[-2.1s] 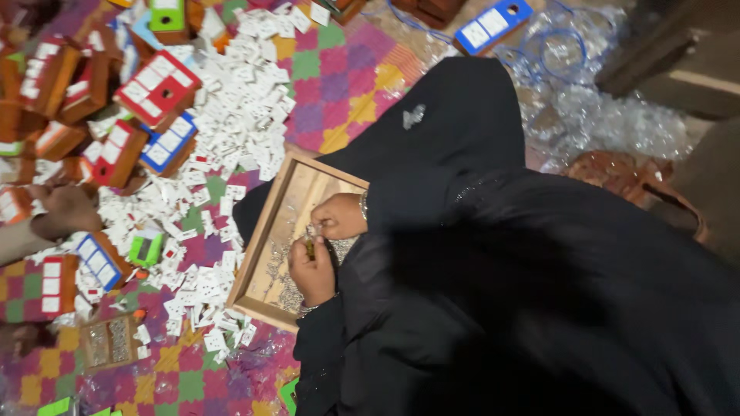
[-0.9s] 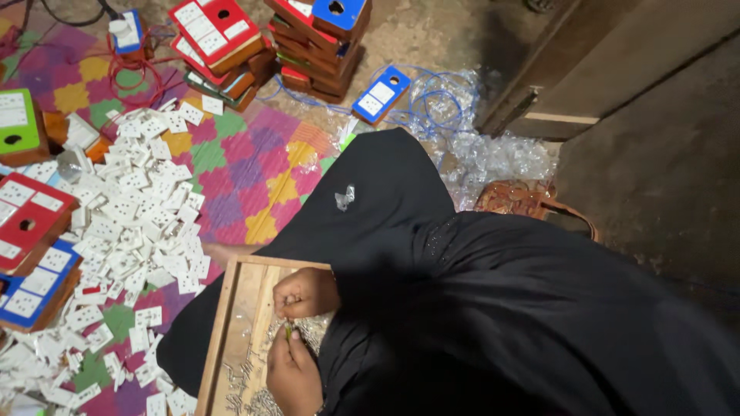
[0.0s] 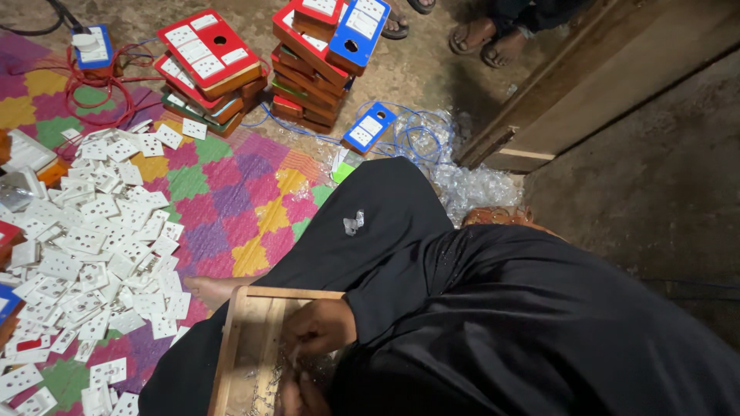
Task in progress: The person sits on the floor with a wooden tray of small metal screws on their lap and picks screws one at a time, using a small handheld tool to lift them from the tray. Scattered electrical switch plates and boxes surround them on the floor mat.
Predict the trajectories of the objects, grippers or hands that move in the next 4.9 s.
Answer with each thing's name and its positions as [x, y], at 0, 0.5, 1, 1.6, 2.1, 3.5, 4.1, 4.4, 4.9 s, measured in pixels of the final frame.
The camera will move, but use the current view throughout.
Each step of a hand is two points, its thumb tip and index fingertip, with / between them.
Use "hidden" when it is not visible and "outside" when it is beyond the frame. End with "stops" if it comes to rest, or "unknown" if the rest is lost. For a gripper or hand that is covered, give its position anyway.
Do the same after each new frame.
small yellow-handled screwdriver: [296, 370] [289, 366] hidden hidden hidden [250, 368] [255, 367] [266, 366] [283, 366]
left hand: [302, 373]/[291, 362] [299, 370]/[286, 357] [290, 360]/[288, 355] [270, 356]/[264, 355] [273, 350]/[263, 347] [262, 354]/[264, 353] [267, 353]/[272, 365] [274, 363]/[264, 363] [287, 367]/[281, 366]
right hand: [299, 354]/[300, 352] [302, 351]/[288, 354] [292, 354]/[279, 359] [266, 347]/[263, 343] [278, 344]/[284, 335] [275, 355]/[273, 348] [274, 352]/[270, 347] [283, 354]/[283, 347] [290, 349]/[291, 341]

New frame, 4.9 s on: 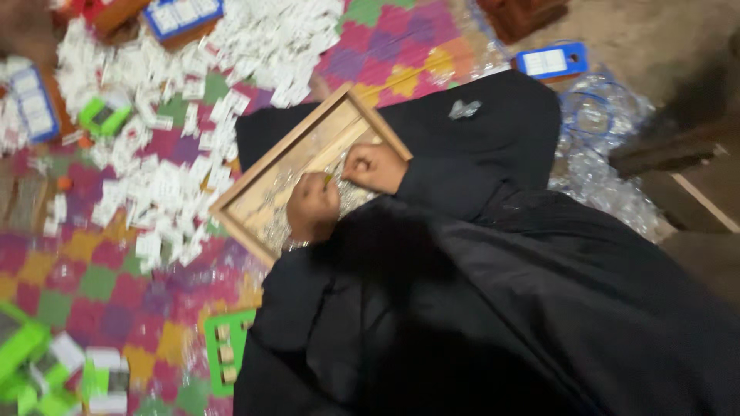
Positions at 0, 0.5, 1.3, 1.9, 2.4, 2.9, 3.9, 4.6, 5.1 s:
small yellow-handled screwdriver: [330, 178] [343, 185] hidden hidden [327, 205] hidden hidden [287, 192] hidden
left hand: [331, 182]/[329, 177] [348, 187]/[343, 174] [162, 270]/[138, 267] [291, 223]/[293, 215] [317, 211]/[321, 206] [335, 235]/[336, 230] [285, 215]/[284, 213] [281, 193]/[281, 187] [215, 226]/[212, 217]
right hand: [342, 176]/[347, 173] [353, 174]/[356, 175] [376, 271]/[346, 266] [392, 291]/[355, 292] [391, 294]/[351, 301] [383, 294]/[342, 307] [392, 287]/[351, 301] [391, 297]/[353, 303] [390, 302]/[357, 301]

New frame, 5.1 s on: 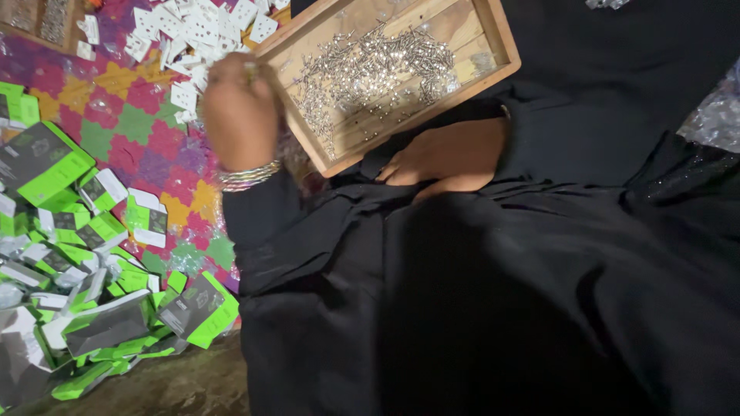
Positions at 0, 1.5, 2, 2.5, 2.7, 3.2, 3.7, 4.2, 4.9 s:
small yellow-handled screwdriver: hidden [388, 47] [390, 63] [391, 61] [397, 59] [397, 64] [400, 53] [402, 41] hidden
left hand: [253, 75]/[251, 63] [398, 44]/[396, 42] [403, 63]/[398, 55] [400, 60]/[393, 54] [407, 60]/[401, 51] [407, 59]/[400, 57] [392, 67]/[400, 40] [396, 61]/[398, 41] [396, 53]/[394, 37]
right hand: [427, 207]/[392, 197] [410, 47]/[405, 31] [413, 55]/[413, 53] [412, 52]/[407, 51] [416, 42]/[416, 43] [418, 54]/[411, 55] [414, 22]/[413, 28] [420, 17]/[417, 24] [402, 40]/[398, 39]

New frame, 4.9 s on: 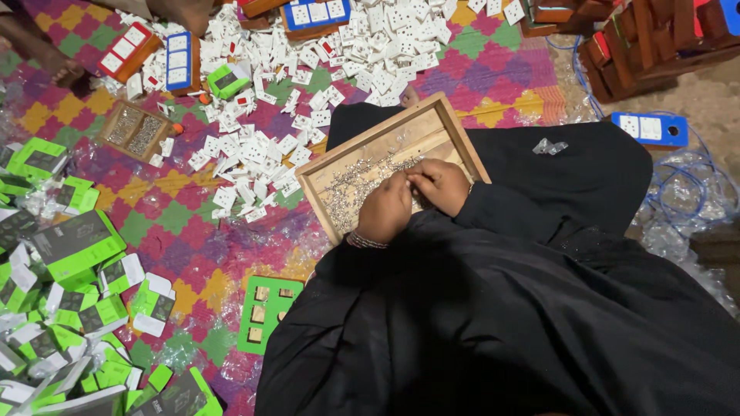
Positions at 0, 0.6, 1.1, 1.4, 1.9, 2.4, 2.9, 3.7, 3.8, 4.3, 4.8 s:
small yellow-handled screwdriver: hidden hidden [403, 183] [401, 185] [396, 182] [391, 180] [390, 185] [391, 180] [366, 183] [242, 198] [420, 198]
left hand: [407, 186]/[406, 175] [397, 175]/[393, 171] [407, 185]/[401, 183] [407, 186]/[402, 183] [406, 183]/[402, 180] [394, 187]/[389, 180] [393, 187]/[390, 182] [396, 183]/[395, 175] [390, 184]/[387, 185] [240, 216]/[236, 207] [405, 203]/[409, 194]
right hand: [412, 178]/[408, 177] [415, 207]/[414, 209] [416, 186]/[417, 185] [415, 187]/[418, 187] [413, 185]/[418, 187] [413, 195]/[413, 198] [408, 179]/[410, 181] [419, 173]/[418, 176] [424, 171]/[422, 174] [422, 258]/[398, 242] [428, 275]/[403, 265]

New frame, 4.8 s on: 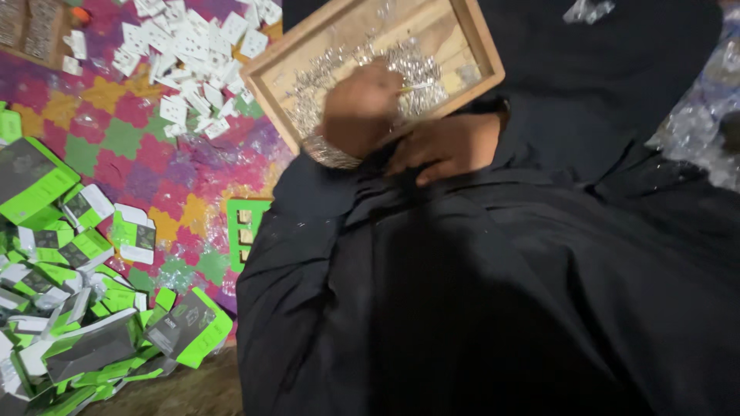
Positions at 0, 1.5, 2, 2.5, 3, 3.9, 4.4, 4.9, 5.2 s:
small yellow-handled screwdriver: [408, 89] [389, 63] [394, 74] [391, 72] [408, 56] [406, 50] [401, 40] [406, 53] [403, 54]
left hand: [389, 97]/[395, 85] [400, 60]/[394, 56] [405, 71]/[399, 65] [406, 73]/[396, 67] [406, 70]/[406, 50] [403, 64]/[403, 45] [405, 56]/[400, 50] [401, 59]/[395, 56] [401, 59]/[396, 55]
right hand: [419, 184]/[391, 173] [410, 67]/[404, 43] [414, 61]/[413, 63] [415, 64]/[412, 64] [428, 28]/[425, 35] [420, 39]/[420, 34] [415, 41]/[408, 30] [413, 52]/[423, 56] [416, 57]/[421, 61]

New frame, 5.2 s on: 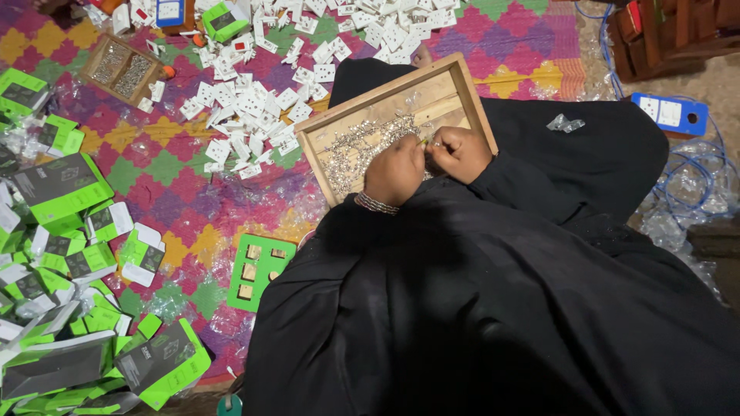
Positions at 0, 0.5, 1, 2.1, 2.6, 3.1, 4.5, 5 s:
small yellow-handled screwdriver: [423, 142] hidden hidden [401, 149] [405, 142] hidden [323, 126] [254, 161]
left hand: [421, 146]/[417, 143] [419, 147]/[415, 146] [418, 146]/[414, 146] [409, 154]/[409, 153] [410, 148]/[410, 143] [386, 134]/[384, 129] [330, 130]/[327, 124] [257, 175]/[245, 166]
right hand: [433, 147]/[436, 150] [429, 153]/[435, 156] [427, 156]/[438, 158] [416, 158]/[419, 157] [420, 148]/[421, 156] [423, 164]/[427, 170] [427, 158]/[423, 154] [441, 160]/[437, 157]

